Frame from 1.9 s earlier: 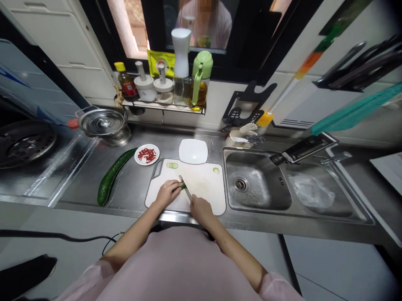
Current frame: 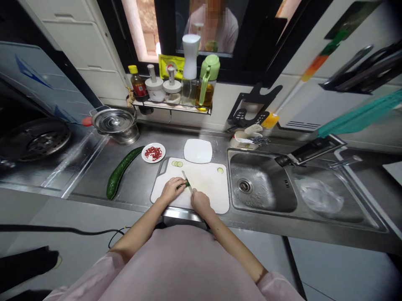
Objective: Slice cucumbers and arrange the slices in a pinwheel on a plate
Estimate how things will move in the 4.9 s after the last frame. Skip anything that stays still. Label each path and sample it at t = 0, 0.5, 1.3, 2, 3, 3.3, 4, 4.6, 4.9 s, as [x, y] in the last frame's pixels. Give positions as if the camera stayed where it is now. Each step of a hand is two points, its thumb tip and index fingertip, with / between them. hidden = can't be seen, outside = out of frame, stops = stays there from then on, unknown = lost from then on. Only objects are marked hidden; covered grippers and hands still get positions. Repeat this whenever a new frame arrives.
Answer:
kitchen knife with black handle: [190, 188] [190, 187] [204, 183] [208, 186] [214, 188] [213, 188] [209, 188] [196, 189] [194, 190]
thin cucumber slice: hidden hidden [195, 175] [191, 180] [183, 165] stops
left hand: [185, 185]/[187, 183] [184, 185]/[187, 182] [174, 175]/[176, 172] [192, 182]/[192, 176] [179, 163]/[181, 161] [180, 164]/[181, 162] [181, 183]/[183, 182] [184, 185]/[187, 183] [184, 186]/[187, 184]
right hand: [194, 195]/[193, 194] [195, 195]/[194, 194] [208, 189]/[207, 181] [208, 191]/[207, 179] [219, 193]/[218, 184] [218, 194]/[217, 185] [209, 191]/[208, 195] [200, 194]/[200, 195] [197, 195]/[197, 196]

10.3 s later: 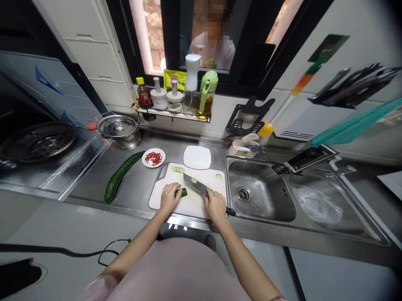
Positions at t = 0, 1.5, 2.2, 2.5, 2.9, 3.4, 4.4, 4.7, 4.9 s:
kitchen knife with black handle: [203, 190] [209, 193] [215, 196] [214, 194] [214, 195] [214, 196] [210, 194] [208, 191] [202, 196]
thin cucumber slice: [194, 180] [191, 180] [185, 170] stops
left hand: [180, 190]/[181, 186] [187, 179]/[186, 179] [183, 169]/[183, 170] [183, 169]/[182, 170] [183, 169]/[183, 169] [183, 168]/[183, 170] [175, 191]/[176, 188] [182, 198]/[183, 192] [182, 197]/[184, 191]
right hand: [206, 196]/[208, 188] [212, 199]/[212, 188] [218, 202]/[218, 193] [217, 201]/[218, 193] [217, 201]/[217, 193] [217, 202]/[218, 193] [213, 199]/[214, 194] [210, 195]/[209, 197] [204, 198]/[204, 203]

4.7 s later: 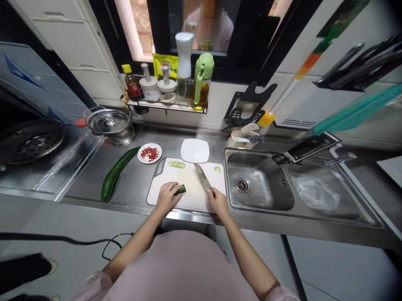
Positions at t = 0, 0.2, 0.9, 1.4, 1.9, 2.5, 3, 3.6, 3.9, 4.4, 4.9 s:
kitchen knife with black handle: [207, 185] [201, 190] [190, 191] [190, 192] [192, 197] [189, 193] stops
right hand: [209, 190]/[208, 191] [203, 193]/[203, 197] [194, 198]/[195, 199] [194, 200]/[194, 200] [197, 205]/[196, 205] [193, 199]/[192, 199] [193, 200]/[191, 199] [191, 197]/[189, 196] [191, 198]/[190, 197] [190, 197]/[189, 196] [193, 197]/[193, 198]

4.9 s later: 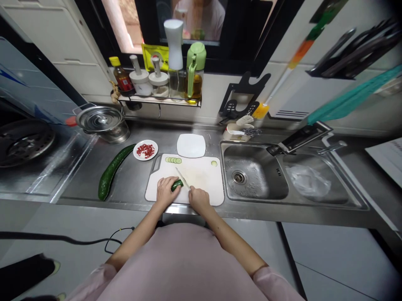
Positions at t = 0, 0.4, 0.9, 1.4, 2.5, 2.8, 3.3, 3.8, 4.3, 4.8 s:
kitchen knife with black handle: [187, 186] [192, 186] [196, 184] [203, 184] [206, 188] stops
thin cucumber slice: hidden [187, 180] [191, 178] [191, 178] [192, 178] [192, 176] [181, 161] stops
left hand: [179, 185]/[179, 178] [177, 176]/[177, 171] [177, 175]/[177, 176] [190, 177]/[191, 175] [190, 176]/[193, 175] [189, 173]/[192, 174] [179, 161]/[179, 161] [179, 160]/[180, 159] [179, 159]/[178, 159] [175, 156]/[175, 158]
right hand: [191, 191]/[191, 192] [197, 191]/[195, 190] [200, 191]/[199, 190] [205, 190]/[204, 191] stops

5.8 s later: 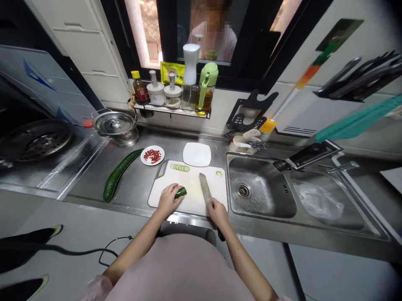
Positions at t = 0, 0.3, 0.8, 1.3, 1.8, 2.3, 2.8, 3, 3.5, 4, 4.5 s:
kitchen knife with black handle: [208, 196] [203, 193] [193, 194] [192, 192] [191, 193] [193, 198] [190, 194] [191, 194] [189, 192] stops
right hand: [209, 202]/[208, 203] [206, 200]/[206, 201] [197, 201]/[196, 200] [196, 199]/[195, 199] [195, 200]/[195, 201] [198, 204]/[197, 205] [195, 201]/[193, 201] [195, 202]/[193, 202] [193, 199]/[191, 199] [192, 198]/[190, 198] [190, 196]/[189, 195]

